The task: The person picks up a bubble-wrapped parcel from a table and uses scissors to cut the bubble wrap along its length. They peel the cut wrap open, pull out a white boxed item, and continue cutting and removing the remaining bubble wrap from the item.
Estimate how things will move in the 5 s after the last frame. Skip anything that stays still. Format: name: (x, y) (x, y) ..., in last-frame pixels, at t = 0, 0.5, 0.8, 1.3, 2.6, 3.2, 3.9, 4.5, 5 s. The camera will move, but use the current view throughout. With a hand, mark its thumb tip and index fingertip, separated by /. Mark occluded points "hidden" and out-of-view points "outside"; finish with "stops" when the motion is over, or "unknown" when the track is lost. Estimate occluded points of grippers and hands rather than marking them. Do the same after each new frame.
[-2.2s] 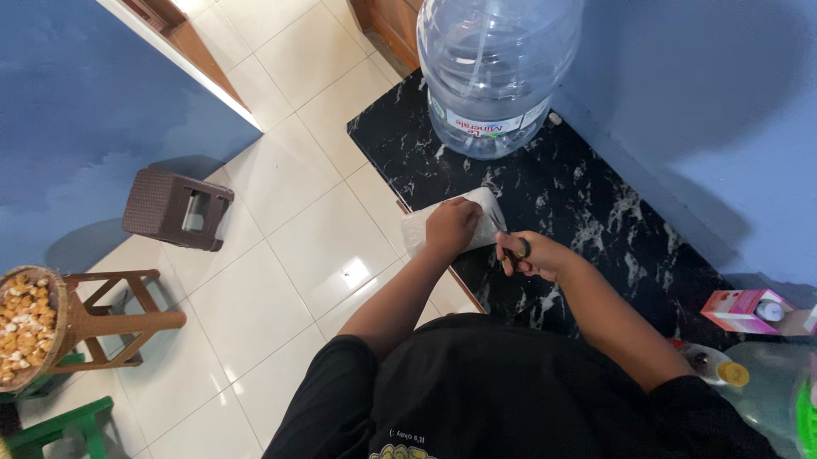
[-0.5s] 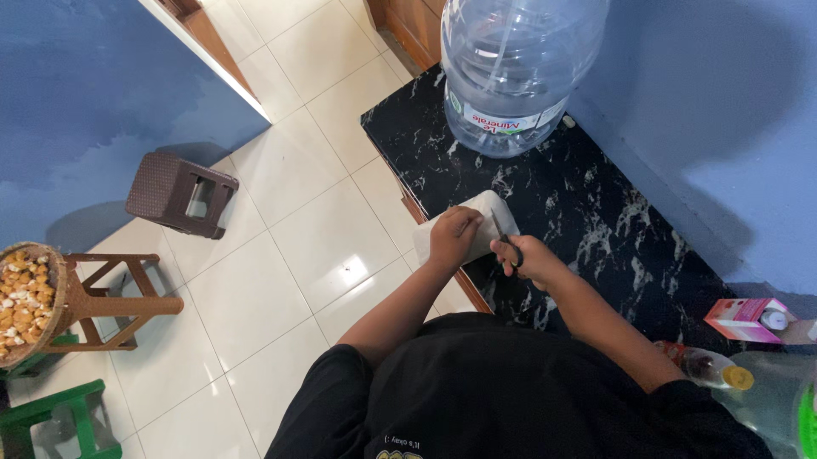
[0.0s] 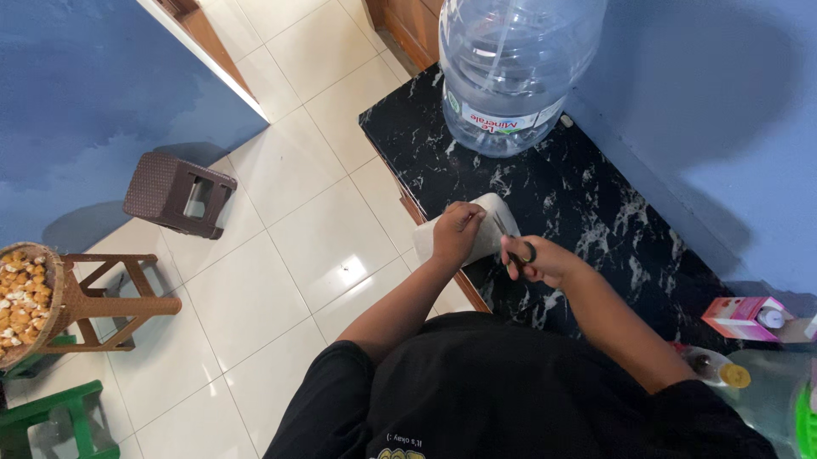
white bubble-wrapped parcel: (466, 231) (470, 232) (468, 233) (469, 233) (478, 236) (478, 237) (475, 210) (468, 219) (469, 222)
left hand: (481, 215)/(482, 214) (477, 212)/(478, 212) (483, 223)/(481, 212) (478, 215)/(480, 212) (487, 220)/(491, 216) (476, 209)/(479, 211) (478, 200)/(476, 193) (490, 224)/(486, 216) (489, 220)/(486, 215)
right hand: (504, 235)/(507, 260) (500, 241)/(511, 256) (496, 249)/(510, 263) (505, 247)/(511, 266) (512, 241)/(515, 265) (506, 252)/(517, 266) (495, 243)/(503, 251) (511, 230)/(496, 259) (495, 240)/(493, 260)

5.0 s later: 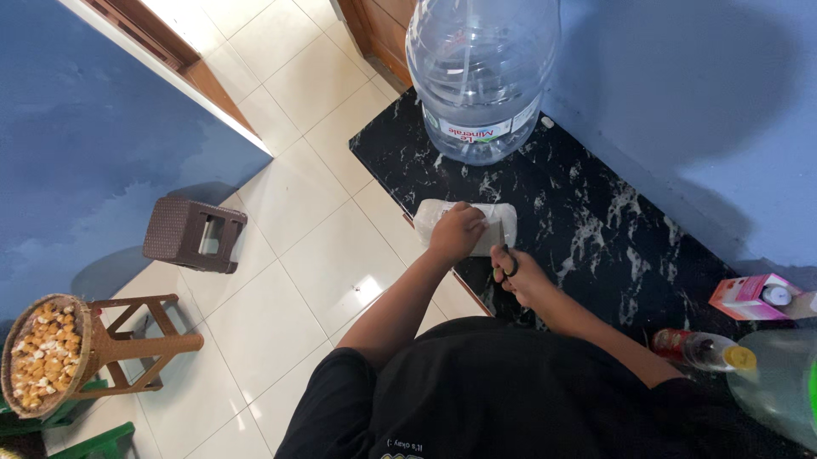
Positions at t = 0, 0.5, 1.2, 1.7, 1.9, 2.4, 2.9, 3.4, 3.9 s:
left hand: (485, 225)/(482, 219) (477, 248)/(477, 240) (476, 238)/(481, 233) (474, 238)/(478, 231) (472, 231)/(473, 225) (473, 235)/(478, 228) (468, 231)/(471, 225) (478, 239)/(477, 220) (475, 237)/(474, 235)
right hand: (493, 243)/(494, 264) (501, 243)/(493, 271) (495, 248)/(490, 277) (488, 250)/(488, 273) (486, 257)/(493, 275) (498, 238)/(492, 267) (484, 243)/(489, 263) (485, 257)/(493, 268) (493, 251)/(489, 280)

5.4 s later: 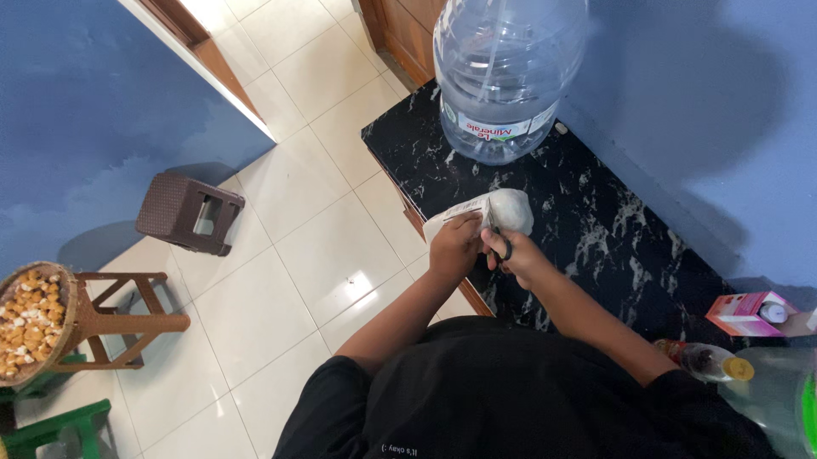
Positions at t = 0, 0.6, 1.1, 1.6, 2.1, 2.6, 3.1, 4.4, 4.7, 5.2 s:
white bubble-wrapped parcel: (479, 221) (480, 231) (478, 243) (482, 242) (478, 224) (472, 231) stops
black-handled scissors: (493, 233) (502, 251) (500, 256) (502, 249) (508, 251) (504, 261) (493, 257) (499, 250) (500, 257) (512, 254)
left hand: (480, 234)/(481, 221) (489, 231)/(487, 226) (489, 240)/(486, 239) (486, 239)/(483, 235) (485, 235)/(486, 231) (491, 242)/(492, 235) (486, 239)/(484, 235) (487, 241)/(487, 242) (486, 246)/(481, 229) (503, 254)/(495, 222)
right hand: (485, 229)/(485, 249) (486, 263)/(501, 276) (495, 248)/(492, 275) (493, 245)/(496, 268) (497, 251)/(497, 267) (494, 259)/(496, 280) (492, 246)/(483, 270) (496, 240)/(490, 262) (487, 254)/(493, 274) (497, 256)/(509, 278)

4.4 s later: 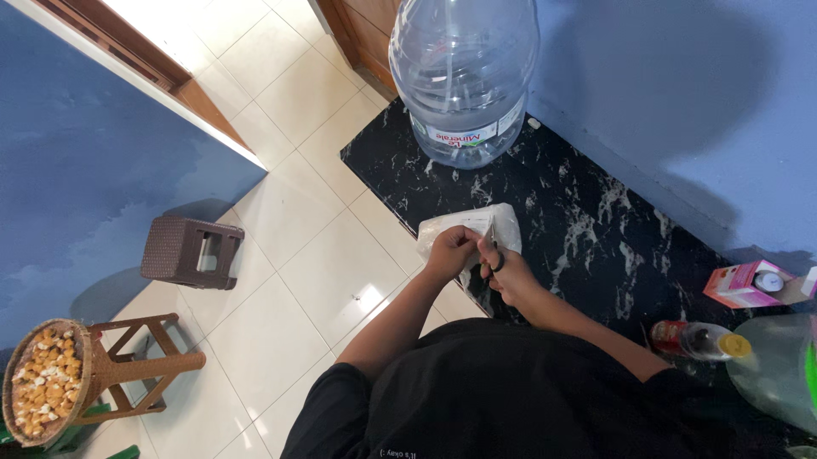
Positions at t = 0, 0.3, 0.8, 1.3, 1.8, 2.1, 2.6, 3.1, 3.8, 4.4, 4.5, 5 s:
black-handled scissors: (492, 247) (493, 254) (505, 249) (502, 259) (494, 254) (502, 248) (503, 265) (502, 262) (502, 259) (493, 267) (492, 265) (480, 253)
left hand: (479, 240)/(479, 241) (478, 245)/(471, 229) (495, 251)/(483, 220) (476, 233)/(474, 234) (488, 246)/(485, 244) (488, 242)/(488, 235) (473, 260)/(480, 250) (480, 253)/(480, 244) (486, 252)/(479, 237) (477, 226)/(476, 229) (476, 222)/(477, 225) (458, 214)/(461, 215)
right hand: (486, 238)/(484, 261) (480, 253)/(489, 272) (491, 253)/(506, 273) (491, 260)/(499, 279) (493, 243)/(485, 266) (496, 242)/(493, 261) (498, 257)/(499, 279) (484, 269)/(495, 282) (487, 261)/(495, 280) (490, 259)/(488, 286) (487, 255)/(484, 281) (471, 254)/(476, 274)

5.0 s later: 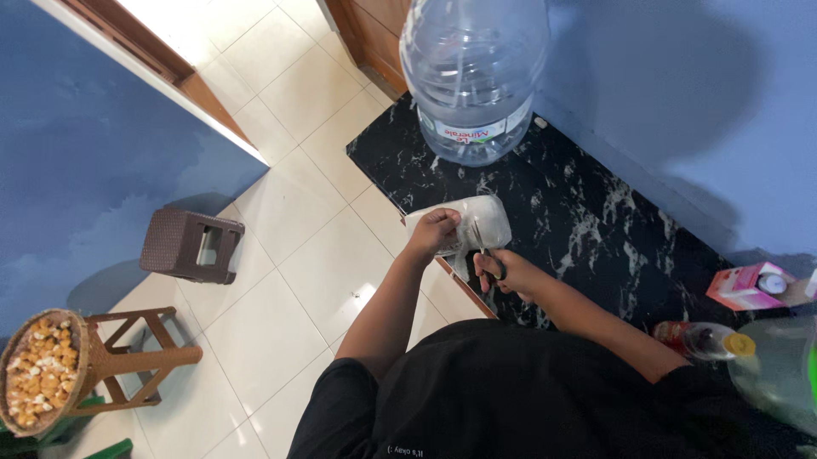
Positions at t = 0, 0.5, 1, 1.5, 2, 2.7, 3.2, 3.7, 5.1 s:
white bubble-wrapped parcel: (460, 226) (464, 230) (463, 233) (464, 236) (466, 248) (465, 243) (459, 237) (455, 240) (464, 239)
black-handled scissors: (484, 252) (486, 244) (487, 242) (492, 245) (519, 241) (507, 254) (501, 263) (494, 271) (490, 265)
left hand: (462, 212)/(465, 214) (469, 221)/(472, 222) (472, 228)/(474, 228) (474, 237)/(476, 239) (474, 261)/(475, 259) (483, 250)/(483, 247) (462, 241)/(459, 237) (454, 253)/(452, 247) (472, 239)/(467, 239)
right hand: (475, 252)/(479, 273) (473, 244)/(482, 265) (476, 242)/(487, 262) (483, 245)/(491, 262) (504, 239)/(512, 258) (492, 269)/(505, 261) (483, 275)/(490, 273) (481, 275)/(495, 290) (480, 263)/(485, 283)

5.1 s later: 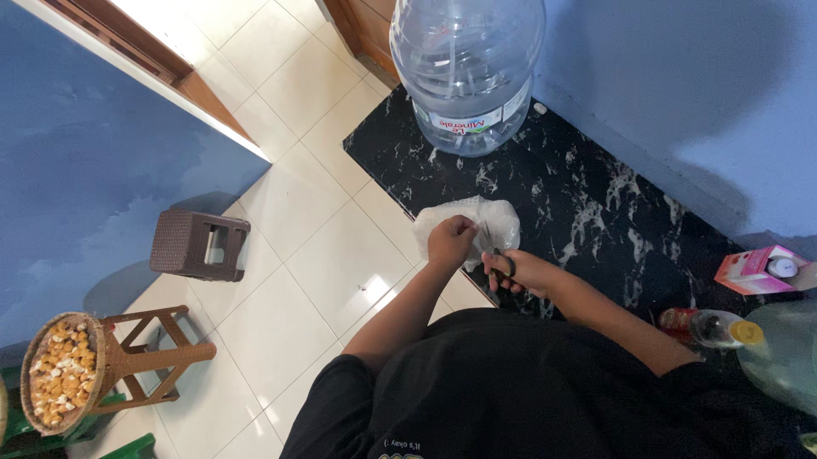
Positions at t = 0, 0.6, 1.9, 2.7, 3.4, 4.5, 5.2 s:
black-handled scissors: (494, 254) (497, 247) (501, 235) (505, 233) (498, 225) (520, 207) (505, 224)
left hand: (475, 228)/(470, 228) (485, 239)/(484, 238) (482, 243)/(482, 241) (484, 250)/(483, 248) (474, 219)/(474, 220) (464, 222)/(466, 220) (482, 220)/(478, 189)
right hand: (484, 252)/(489, 272) (490, 235)/(493, 260) (492, 222)/(494, 247) (490, 225)/(498, 245) (508, 247)/(501, 211) (491, 221)/(510, 190) (498, 241)/(505, 209)

